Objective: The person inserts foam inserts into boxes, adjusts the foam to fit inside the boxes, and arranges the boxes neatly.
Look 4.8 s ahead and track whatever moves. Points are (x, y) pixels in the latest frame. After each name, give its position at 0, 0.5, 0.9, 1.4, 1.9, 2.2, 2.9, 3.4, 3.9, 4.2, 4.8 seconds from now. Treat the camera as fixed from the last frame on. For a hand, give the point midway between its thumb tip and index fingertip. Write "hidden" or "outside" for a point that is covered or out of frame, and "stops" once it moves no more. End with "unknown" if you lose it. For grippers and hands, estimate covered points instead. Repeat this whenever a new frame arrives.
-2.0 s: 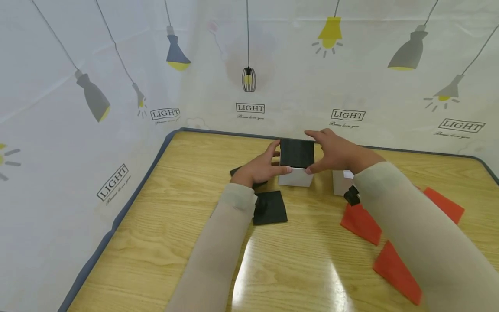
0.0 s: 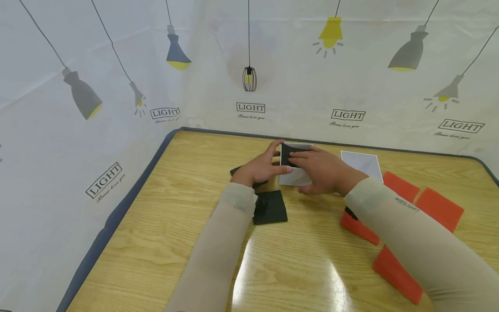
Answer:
black foam square: (271, 207) (271, 207) (271, 207) (271, 207) (271, 207) (271, 207) (271, 207) (270, 207) (275, 207) (281, 206) (291, 200)
right hand: (292, 174) (292, 175) (290, 176) (286, 169) (284, 189) (280, 199) (279, 202) (278, 205) (286, 203) (291, 200) (300, 195)

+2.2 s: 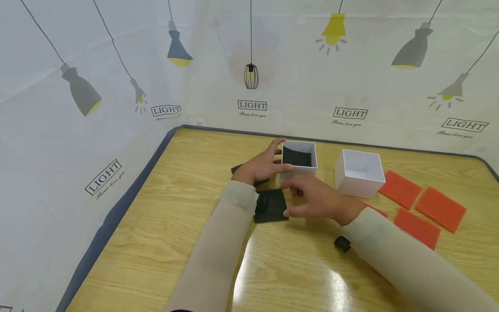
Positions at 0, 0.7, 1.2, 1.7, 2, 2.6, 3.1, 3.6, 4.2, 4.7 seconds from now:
black foam square: (272, 205) (272, 205) (271, 206) (277, 205) (283, 205) (292, 199) (299, 182) (299, 164) (299, 153) (299, 152)
right hand: (282, 198) (280, 201) (279, 204) (287, 202) (292, 198) (301, 194) (309, 179) (309, 166) (308, 154) (306, 153)

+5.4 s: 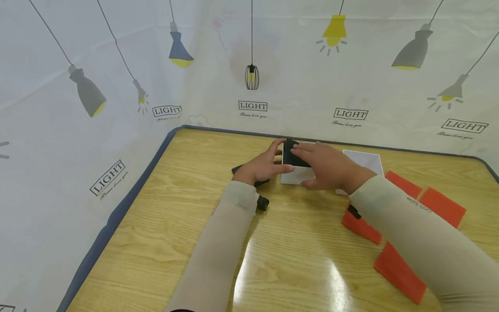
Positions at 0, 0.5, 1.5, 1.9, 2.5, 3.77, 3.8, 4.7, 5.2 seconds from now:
black foam square: (246, 175) (246, 175) (246, 175) (246, 175) (246, 175) (251, 178) (250, 178) (265, 196) (267, 197)
right hand: (295, 166) (293, 171) (290, 169) (290, 171) (282, 184) (269, 186) (269, 187) (282, 199) (276, 200)

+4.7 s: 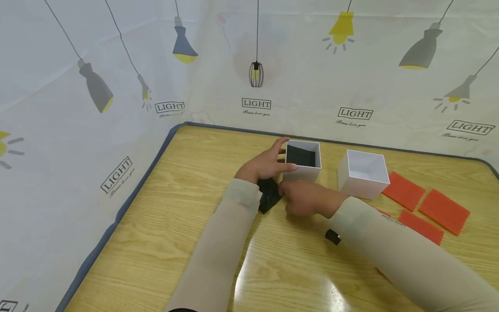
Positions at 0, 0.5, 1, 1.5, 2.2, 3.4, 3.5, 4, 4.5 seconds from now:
black foam square: (268, 195) (270, 196) (269, 195) (273, 197) (280, 201) (307, 185) (309, 179) (312, 155) (305, 150)
right hand: (285, 198) (278, 199) (272, 203) (281, 199) (289, 196) (317, 182) (319, 177) (322, 153) (314, 145)

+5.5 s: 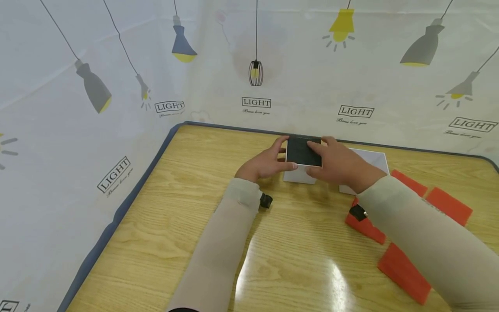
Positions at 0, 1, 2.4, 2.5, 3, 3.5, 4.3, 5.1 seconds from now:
black foam square: (304, 151) (302, 151) (297, 153) (297, 153) (295, 153) (294, 151) (293, 152) (302, 155)
right hand: (305, 156) (304, 168) (301, 168) (301, 168) (299, 169) (290, 166) (290, 167) (320, 184)

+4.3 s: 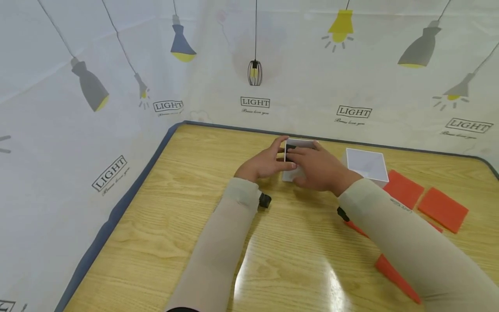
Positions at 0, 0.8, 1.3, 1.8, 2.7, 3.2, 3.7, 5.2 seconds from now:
red foam square: (397, 278) (397, 278) (397, 278) (397, 278) (397, 278) (397, 278) (397, 278) (407, 262)
left hand: (291, 149) (292, 142) (335, 133) (362, 154) (356, 157) stops
right hand: (289, 167) (319, 184) (363, 199) (397, 205) (425, 214) (423, 231) (413, 249) (397, 261)

